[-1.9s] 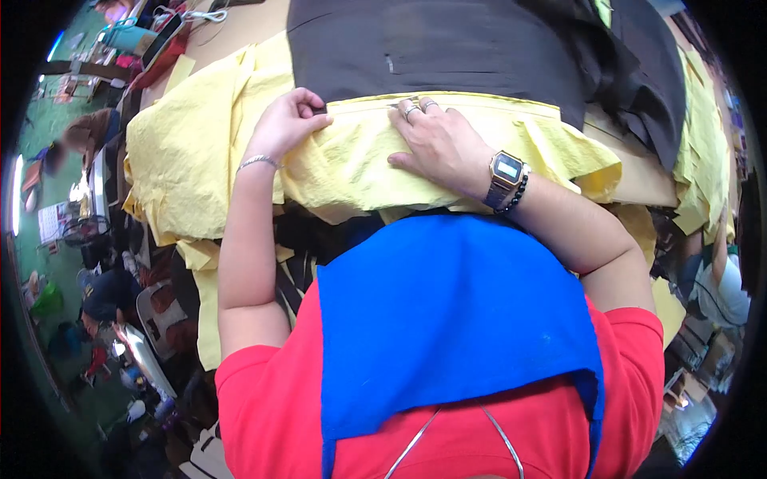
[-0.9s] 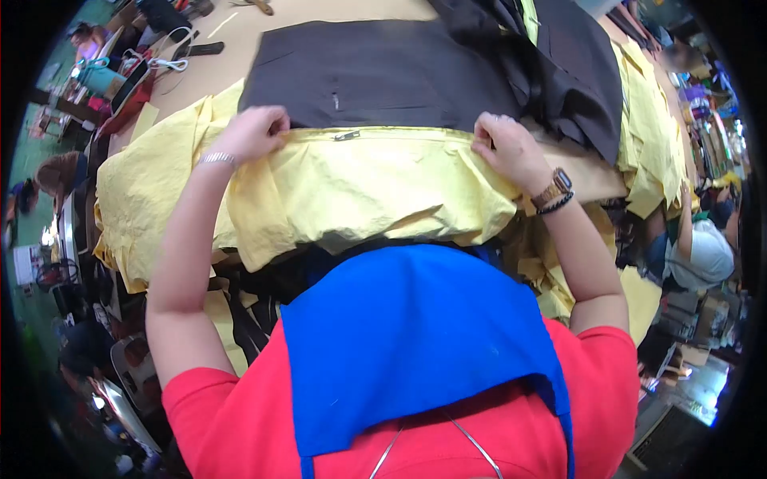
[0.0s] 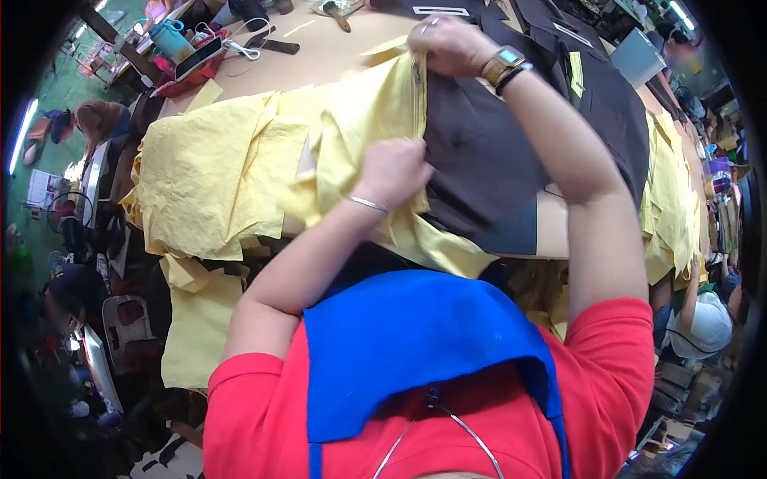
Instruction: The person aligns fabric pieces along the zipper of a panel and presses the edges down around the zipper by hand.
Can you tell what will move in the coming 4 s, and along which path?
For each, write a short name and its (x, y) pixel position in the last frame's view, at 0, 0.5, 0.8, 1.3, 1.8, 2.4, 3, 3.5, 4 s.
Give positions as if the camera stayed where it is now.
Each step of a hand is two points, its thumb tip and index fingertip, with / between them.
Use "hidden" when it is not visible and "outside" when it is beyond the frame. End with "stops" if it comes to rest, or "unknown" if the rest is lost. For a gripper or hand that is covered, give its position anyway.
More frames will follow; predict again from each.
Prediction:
yellow and black zippered panel: (419, 126) (423, 29) (406, 116) (411, 120) (411, 120) (411, 121) (409, 117) (410, 118) (423, 127)
yellow fabric piece: (204, 174) (204, 174) (204, 174) (188, 184) (187, 128) (144, 91) (164, 248) (370, 256) (343, 257)
left hand: (429, 167)/(415, 161) outside (324, 156)/(338, 159) (188, 147)/(176, 142) (125, 81)/(129, 75) unknown
right hand: (419, 55)/(417, 48) outside (510, 170)/(497, 169) (470, 222)/(465, 216) (473, 215)/(472, 210) (468, 188)/(463, 179) (464, 170)/(466, 166) (459, 185)/(467, 174) (445, 144)/(457, 144)

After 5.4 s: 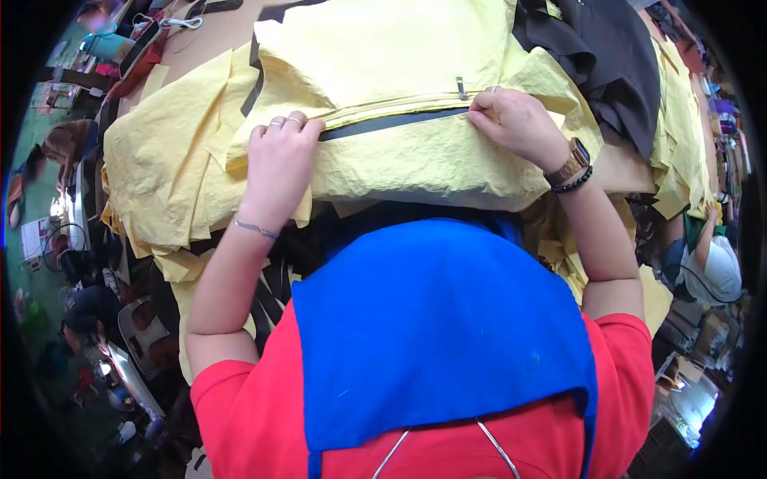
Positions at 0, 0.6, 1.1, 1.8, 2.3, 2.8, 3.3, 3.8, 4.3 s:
yellow fabric piece: (407, 162) (420, 163) (420, 149) (419, 147) (418, 147) (439, 150) (451, 147) (456, 145) (468, 147)
left hand: (320, 140)/(313, 132) (389, 138)/(386, 138) (402, 115)/(396, 115) (394, 109)/(383, 112) (394, 109)/(383, 112) (434, 149)/(427, 112) (452, 168)/(439, 108) (453, 167)/(439, 107) (476, 170)/(465, 104)
right hand: (474, 116)/(480, 113) (450, 135)/(458, 127) (445, 113)/(455, 113) (440, 104)/(450, 107) (440, 104)/(448, 107) (450, 105)/(456, 108) (471, 102)/(477, 103) (473, 103)/(477, 102) (494, 105)/(498, 104)

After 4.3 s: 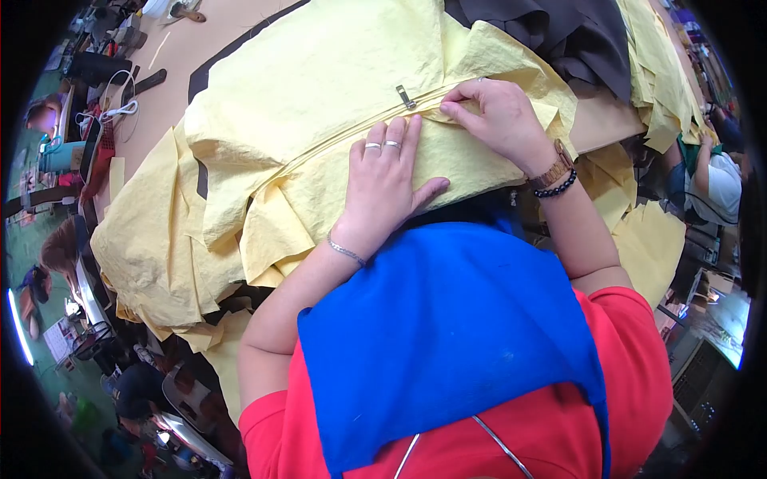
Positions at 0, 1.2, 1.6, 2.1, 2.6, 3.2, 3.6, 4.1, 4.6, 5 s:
yellow fabric piece: (429, 162) (444, 155) (445, 152) (445, 149) (452, 145) (456, 144) (454, 144) (455, 145) (453, 144) (379, 165)
left hand: (445, 182)/(412, 116) (466, 172)/(435, 107) (465, 171)/(437, 102) (467, 169)/(439, 101) (479, 159)/(452, 94) stops
right hand: (445, 107)/(450, 102) (456, 98)/(462, 93) (464, 94)/(470, 89) (464, 93)/(471, 88) (483, 92)/(487, 86) (481, 88)/(486, 86) (480, 90)/(486, 88) (483, 93)/(484, 91) (482, 88)/(486, 86) (470, 91)/(469, 78)

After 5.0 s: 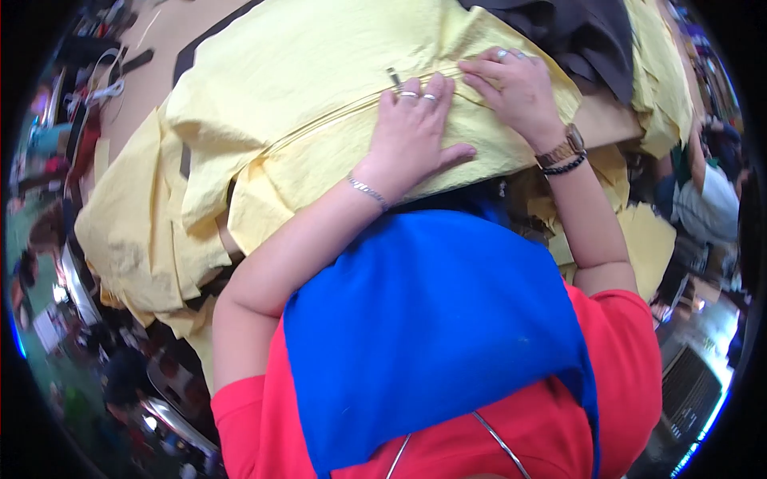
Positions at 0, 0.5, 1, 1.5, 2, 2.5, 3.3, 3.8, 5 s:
yellow fabric piece: (366, 150) (382, 161) (341, 179) (340, 182) (333, 180) (331, 179) (320, 199) stops
left hand: (472, 149)/(446, 81) (349, 166)/(319, 128) (298, 151)/(290, 150) (296, 141)/(289, 148) (275, 158)/(266, 161) (275, 160)/(267, 163) (251, 175)/(251, 179) (249, 177)/(247, 183) (240, 181)/(233, 182)
right hand: (467, 78)/(466, 65) (466, 72)/(463, 67) (355, 156)/(333, 130) (350, 160)/(322, 136) (347, 161)/(319, 133) (348, 158)/(318, 134) (311, 180)/(291, 149) (305, 183)/(281, 154) unknown

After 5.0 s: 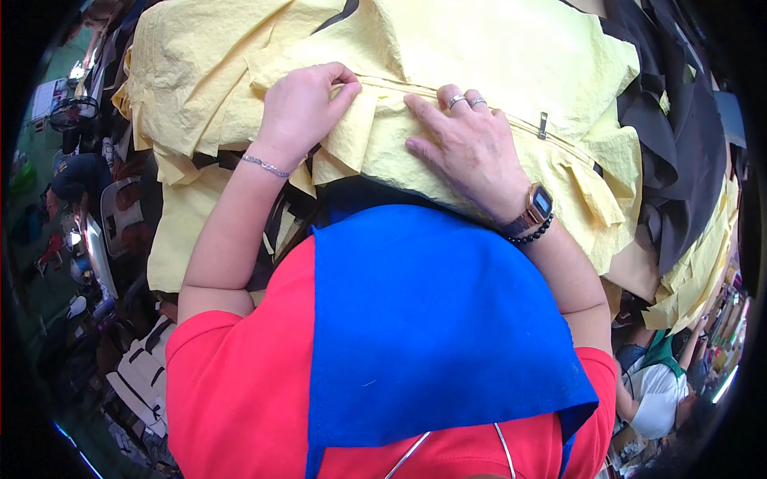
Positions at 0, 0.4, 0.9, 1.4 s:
yellow fabric piece: (410, 162) (406, 158) (459, 169) (459, 158)

